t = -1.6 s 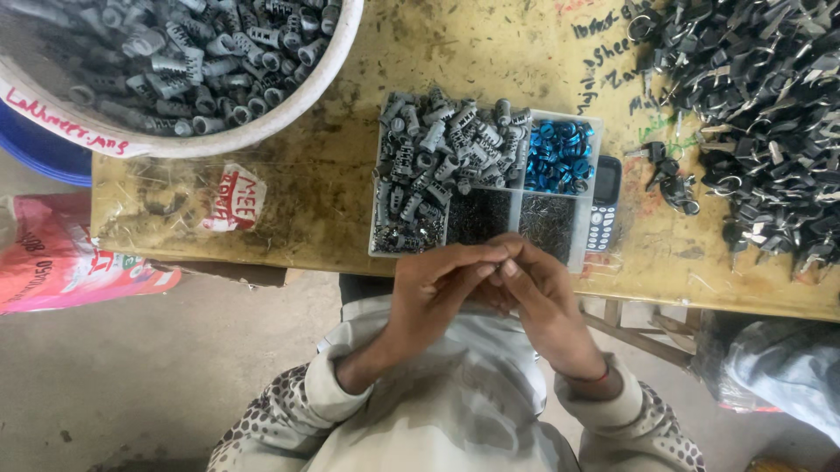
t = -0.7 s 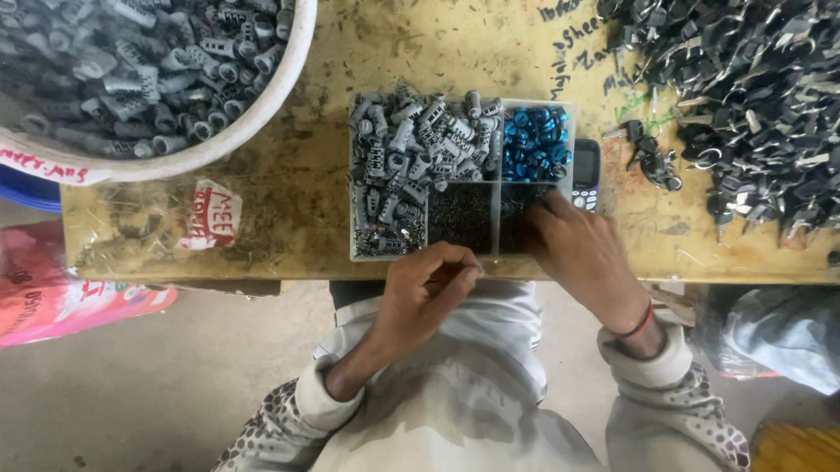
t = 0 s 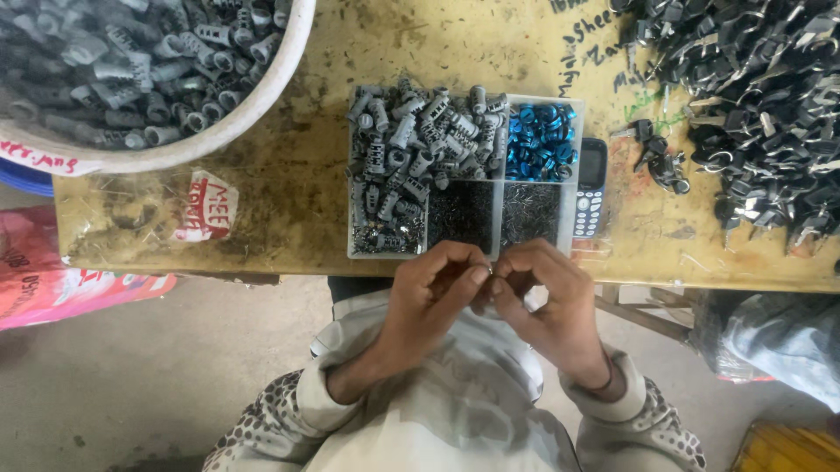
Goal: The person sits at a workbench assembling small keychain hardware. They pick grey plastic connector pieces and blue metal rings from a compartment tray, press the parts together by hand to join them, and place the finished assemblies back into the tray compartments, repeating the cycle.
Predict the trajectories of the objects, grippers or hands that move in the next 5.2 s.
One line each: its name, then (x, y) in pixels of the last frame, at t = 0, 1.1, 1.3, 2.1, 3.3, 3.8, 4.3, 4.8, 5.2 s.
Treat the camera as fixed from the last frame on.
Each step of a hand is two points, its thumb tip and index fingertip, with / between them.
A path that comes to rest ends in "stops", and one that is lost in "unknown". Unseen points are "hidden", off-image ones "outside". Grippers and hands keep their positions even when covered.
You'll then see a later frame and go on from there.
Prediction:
grey lock cylinder: hidden hidden hidden (457, 289) (475, 269) (479, 260) (481, 258) (496, 269) (526, 263)
blue metal cap: hidden hidden hidden hidden hidden hidden hidden (514, 273) (537, 261)
small silver metal plate: (490, 269) (476, 314) hidden hidden hidden hidden hidden hidden hidden
left hand: (479, 274)/(486, 268) (466, 317)/(467, 312) (463, 343)/(465, 339) (453, 297)/(452, 297) (475, 276)/(480, 269) (477, 261)/(481, 255) (478, 257)/(479, 251) (479, 294)/(493, 276) (498, 300)/(513, 280)
right hand: (502, 283)/(506, 272) (483, 314)/(482, 291) (446, 265)/(440, 251) (484, 282)/(467, 271) (538, 124)/(544, 109) (541, 118)/(546, 108) (551, 109)/(553, 101) (531, 287)/(516, 262) (531, 273)/(531, 265)

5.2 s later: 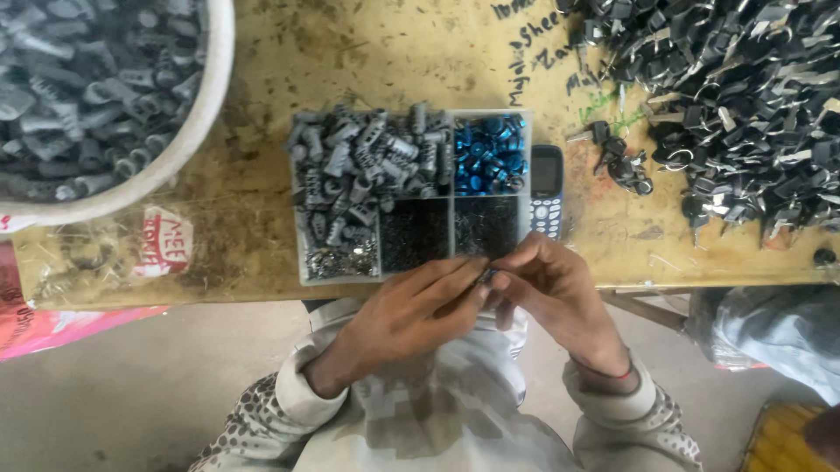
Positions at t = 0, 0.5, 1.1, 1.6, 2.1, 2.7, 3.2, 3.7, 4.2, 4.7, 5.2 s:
grey lock cylinder: (483, 277) (464, 276) (441, 276) (465, 303) (595, 194) stops
blue metal cap: (491, 275) (475, 277) (455, 279) (476, 304) (592, 208) stops
black-headed keys on a ring: (605, 142) (605, 142) (638, 219) (618, 227) (601, 234) stops
left hand: (464, 312)/(475, 292) (466, 314)/(475, 289) (448, 282)/(458, 265) (466, 314)/(470, 276) (359, 278)/(369, 260) (383, 272)/(370, 261) (430, 261)/(428, 245) (437, 263)/(443, 243) (432, 266)/(437, 255) (431, 270)/(433, 248) (426, 272)/(428, 261)
right hand: (500, 281)/(500, 272) (485, 302)/(481, 263) (638, 235)/(634, 217) (508, 305)/(491, 256) (500, 247)/(492, 230) (452, 252)/(447, 236) (464, 259)/(461, 252) (459, 257)/(452, 258) (455, 265)/(450, 267) (456, 268)/(456, 259) (503, 244)/(500, 233)

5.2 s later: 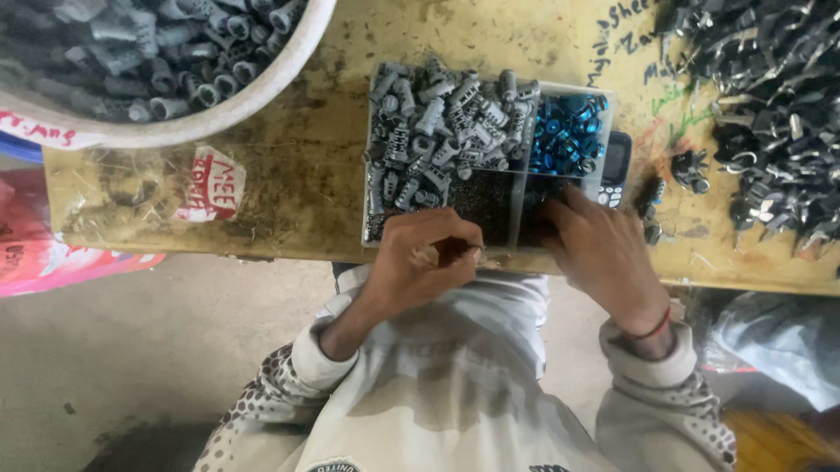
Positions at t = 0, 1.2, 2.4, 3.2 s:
grey lock cylinder: hidden hidden (487, 229) (489, 266)
small silver metal plate: (479, 253) (498, 265) hidden hidden
left hand: (472, 250)/(476, 238) (487, 271)/(493, 260) (471, 311)/(471, 303) (481, 277)/(475, 275)
right hand: (546, 230)/(546, 219) (511, 275)/(511, 263) (477, 238)/(486, 210) (518, 267)/(497, 255)

